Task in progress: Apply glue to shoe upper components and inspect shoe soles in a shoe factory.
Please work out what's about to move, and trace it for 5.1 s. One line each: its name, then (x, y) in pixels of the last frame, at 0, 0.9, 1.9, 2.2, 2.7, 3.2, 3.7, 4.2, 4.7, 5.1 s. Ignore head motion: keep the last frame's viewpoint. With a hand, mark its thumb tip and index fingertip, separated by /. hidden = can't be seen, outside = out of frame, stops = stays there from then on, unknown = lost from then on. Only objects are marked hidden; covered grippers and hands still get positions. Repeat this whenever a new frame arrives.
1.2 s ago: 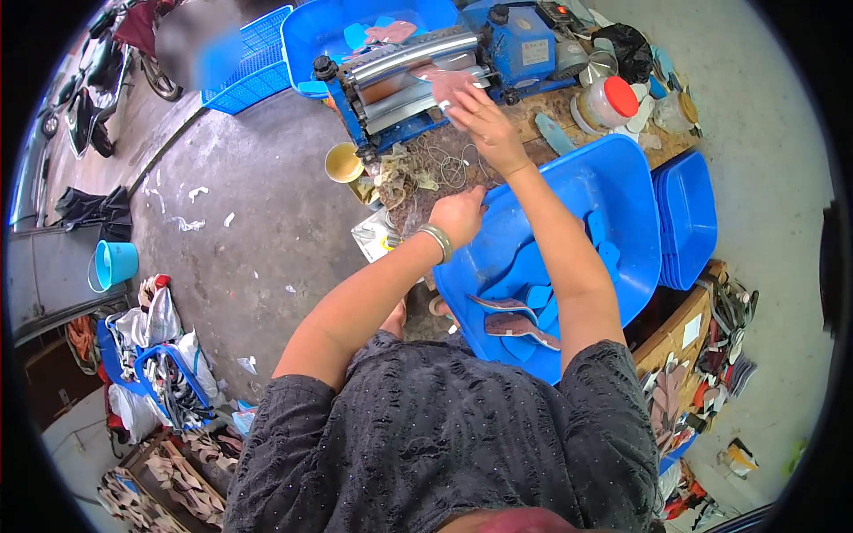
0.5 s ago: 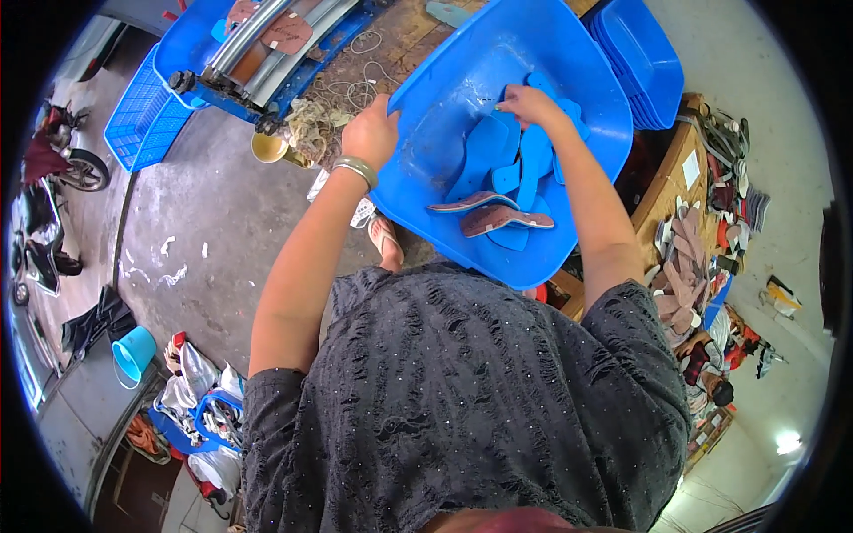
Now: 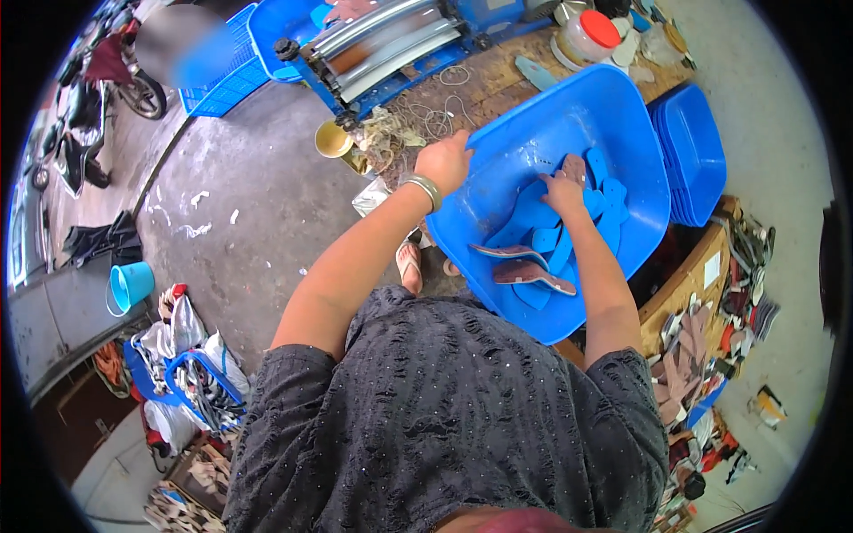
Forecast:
pink and blue shoe sole: (548, 209) (408, 34) (385, 38) hidden hidden hidden hidden hidden hidden hidden
pink and blue shoe sole: (510, 252) (510, 252) (500, 249) (502, 249) (532, 183) (555, 223) (577, 188) (420, 64) (410, 34) (410, 34)
pink and blue shoe sole: (565, 244) (565, 244) (565, 244) (565, 244) (565, 244) (565, 244) (565, 244) (565, 244) (565, 244) (575, 223)
right hand: (541, 193)/(544, 165) (446, 53)/(423, 42) (518, 250)/(521, 241) (514, 242)/(512, 243) (553, 204)/(552, 164) (592, 184)/(597, 180) (579, 213)/(580, 206) (439, 58)/(434, 56) (537, 110)/(543, 94) (577, 221)/(592, 223)

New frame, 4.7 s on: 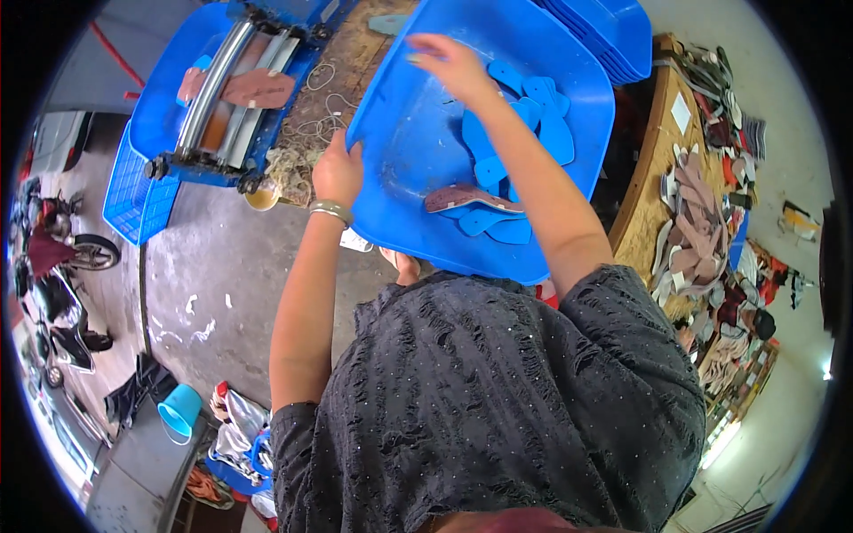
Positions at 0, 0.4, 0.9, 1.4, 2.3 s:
pink and blue shoe sole: (524, 120) (519, 146) (528, 133) (297, 74) (244, 80)
right hand: (413, 63)/(413, 43) (524, 141)/(540, 134) (534, 99)/(538, 108) (349, 72)/(339, 58) (555, 107)/(567, 97)

